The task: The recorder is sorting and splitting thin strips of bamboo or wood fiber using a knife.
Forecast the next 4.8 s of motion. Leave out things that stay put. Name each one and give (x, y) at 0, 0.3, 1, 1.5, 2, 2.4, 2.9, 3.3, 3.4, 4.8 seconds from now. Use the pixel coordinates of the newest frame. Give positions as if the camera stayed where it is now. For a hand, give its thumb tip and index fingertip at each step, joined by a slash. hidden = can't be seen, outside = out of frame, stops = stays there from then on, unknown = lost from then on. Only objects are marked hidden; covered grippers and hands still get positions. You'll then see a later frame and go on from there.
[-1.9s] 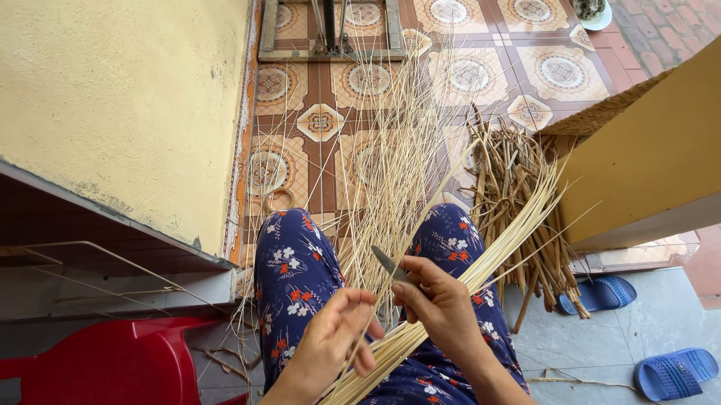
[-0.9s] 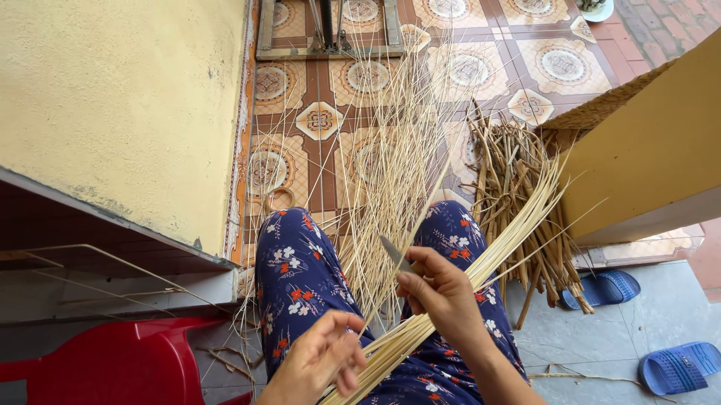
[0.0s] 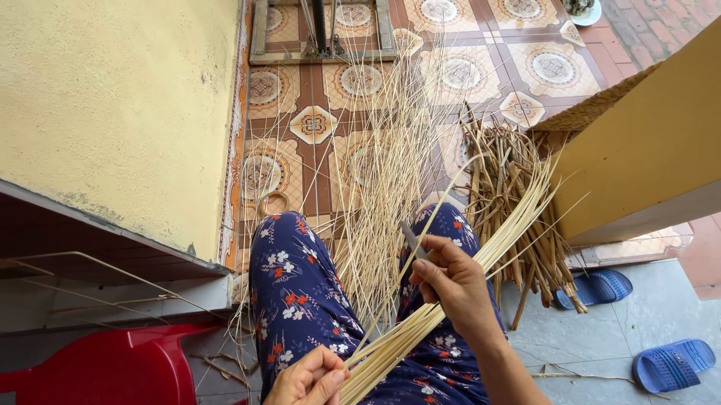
small knife with black handle: (420, 252) (399, 275) (412, 261) (403, 271) (419, 253) (429, 246) (429, 244) (435, 243) (434, 242) (423, 275)
long thin bamboo strip: (408, 264) (386, 283) (399, 270) (392, 278) (405, 259) (406, 266) (404, 267) (401, 288) (401, 288) (422, 295)
left hand: (338, 368)/(342, 369) (372, 308)/(380, 301) (339, 369)/(345, 369) (382, 299)/(389, 298) (373, 330)/(379, 333) (341, 362)/(347, 362) (346, 363)/(352, 360) (357, 367)/(359, 361) (359, 369)/(360, 364) (399, 249)/(406, 248)
right hand: (419, 262)/(415, 242) (394, 285)/(392, 261) (410, 268)/(407, 246) (400, 276)/(397, 253) (414, 258)/(412, 237) (427, 254)/(425, 231) (423, 252)/(431, 223) (426, 252)/(430, 228) (427, 252)/(431, 229) (422, 285)/(418, 247)

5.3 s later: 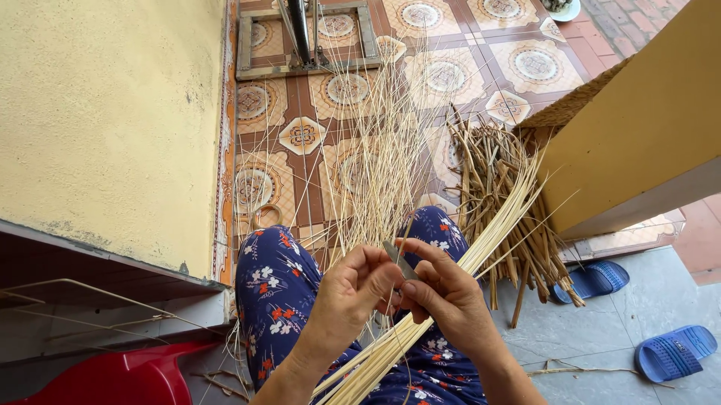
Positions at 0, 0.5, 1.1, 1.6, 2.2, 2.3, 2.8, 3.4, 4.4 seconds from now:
small knife with black handle: (410, 273) (430, 261) (499, 224) (378, 316) (471, 196) (451, 216) (418, 245) (408, 221) (430, 222)
long thin bamboo strip: (395, 281) (399, 264) (433, 267) (373, 221) (431, 219) (264, 328) (329, 116) hidden hidden
left hand: (391, 268)/(396, 267) (380, 299)/(377, 303) (339, 314)/(336, 317) (374, 128)/(386, 127) (305, 302)/(323, 304) (290, 268)/(308, 267) (350, 10)/outside (374, 262)/(377, 262) (394, 324)/(391, 323)
right hand: (406, 286)/(402, 242) (426, 260)/(419, 232) (488, 195)/(488, 173) (356, 292)/(345, 269) (479, 148)/(470, 148) (450, 166)/(438, 168) (404, 213)/(395, 206) (395, 219)/(388, 217) (424, 193)/(405, 192)

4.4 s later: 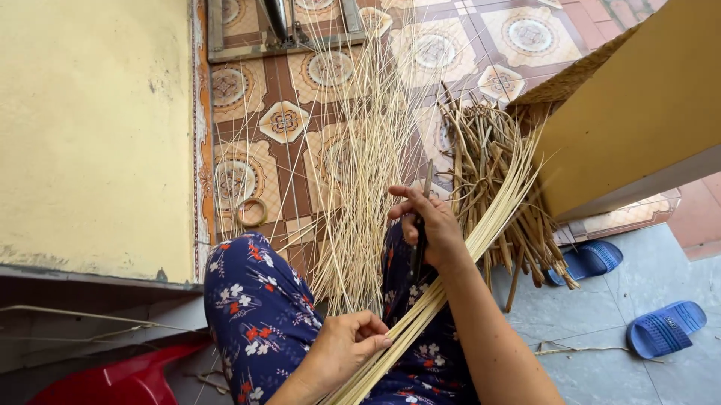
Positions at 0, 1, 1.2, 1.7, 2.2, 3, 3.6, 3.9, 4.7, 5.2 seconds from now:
small knife with black handle: (422, 223) (366, 341) (406, 292) (411, 319) (406, 347) (400, 344) (403, 345) (403, 346) (382, 322) (370, 323)
long thin bamboo strip: (397, 330) (342, 257) (377, 312) (369, 301) (376, 292) (369, 294) (371, 294) (373, 294) (355, 303) (353, 327)
left hand: (387, 335)/(384, 333) (345, 172)/(350, 164) (354, 223)/(357, 208) (380, 343)/(391, 328) (374, 299)/(372, 274) (370, 300)/(371, 277) (373, 301)/(376, 283) (372, 300)/(377, 280) (333, 300)/(345, 307) (346, 333)/(349, 347)
right hand: (415, 191)/(394, 190) (333, 321)/(327, 322) (380, 263)/(369, 265) (387, 265)/(368, 273) (408, 326)/(384, 277) (399, 323)/(374, 279) (400, 321)/(377, 285) (397, 316)/(377, 282) (390, 323)/(377, 293) (366, 336)/(370, 289)

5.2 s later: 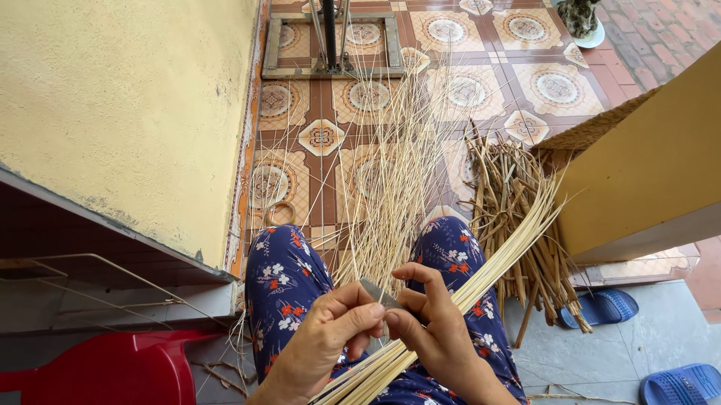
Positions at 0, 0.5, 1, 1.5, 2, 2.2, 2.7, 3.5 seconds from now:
small knife with black handle: (394, 304) (390, 292) (389, 302) (412, 275) (396, 291) (395, 294) (425, 260) (445, 258)
long thin bamboo strip: (380, 304) (367, 316) (373, 309) (405, 277) (386, 295) (386, 292) (404, 285) (405, 282)
left hand: (374, 306)/(375, 320) (351, 360)/(335, 371) (366, 303)/(375, 312) (364, 347)/(360, 350) (353, 332)/(368, 330) (376, 311)/(383, 323) (328, 372)/(331, 380) (347, 349)/(357, 355)
right hand: (389, 315)/(396, 274) (392, 297)/(386, 268) (384, 309)/(382, 272) (413, 282)/(407, 263) (391, 295)/(388, 277) (387, 300)/(385, 280) (425, 266)/(422, 255) (436, 254)/(428, 247)

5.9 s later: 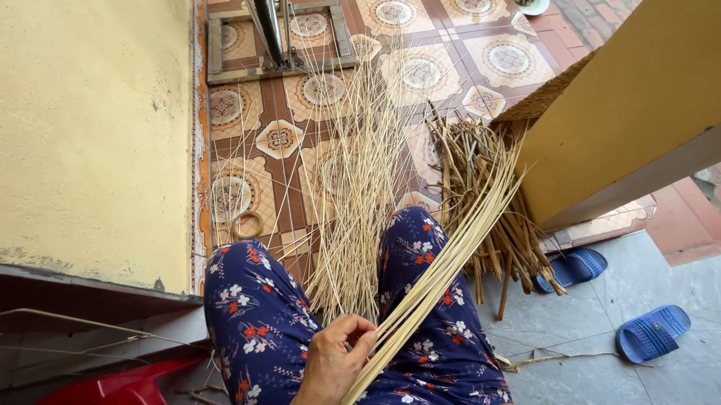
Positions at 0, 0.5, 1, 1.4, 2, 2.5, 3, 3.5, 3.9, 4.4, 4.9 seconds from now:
small knife with black handle: hidden hidden (392, 321) (315, 374) (388, 312) (395, 323) (384, 340) (383, 342) (382, 341) (387, 332) (368, 320)
long thin bamboo strip: (397, 315) (396, 286) (219, 310) (191, 194) (364, 303) (357, 281) (356, 294) (355, 297) (354, 298) (362, 296) (354, 319)
left hand: (372, 336)/(371, 337) (364, 321)/(367, 317) (218, 238)/(231, 221) (171, 210)/(192, 172) (339, 317)/(354, 288) (345, 301)/(342, 283) (356, 308)/(350, 293) (354, 309)/(348, 293) (356, 308)/(352, 293) (358, 308)/(356, 289) (336, 305)/(346, 330)

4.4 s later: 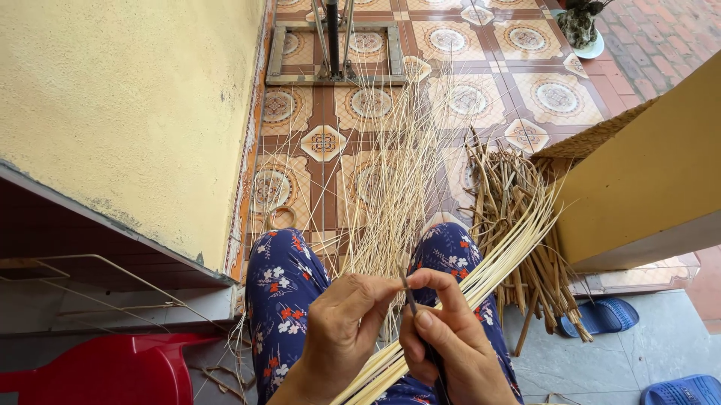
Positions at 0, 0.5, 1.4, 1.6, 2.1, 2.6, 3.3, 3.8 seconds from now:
small knife with black handle: (420, 326) (400, 314) (418, 284) (403, 300) (419, 278) (403, 291) (433, 266) (407, 283)
long thin bamboo strip: (402, 288) (388, 309) (412, 283) (396, 294) (411, 279) (392, 293) (410, 290) (399, 285)
left hand: (397, 298)/(401, 279) (376, 292)/(380, 319) (372, 373)/(366, 374) (384, 320)/(391, 330) (351, 380)/(351, 391) (366, 326)/(380, 333) (332, 393)/(330, 393) (387, 303)/(396, 310)
right hand: (422, 310)/(409, 282) (400, 324)/(396, 291) (416, 295)/(411, 270) (402, 308)/(398, 280) (418, 288)/(412, 270) (399, 299)/(395, 281) (431, 275)/(425, 260) (405, 291)/(402, 273)

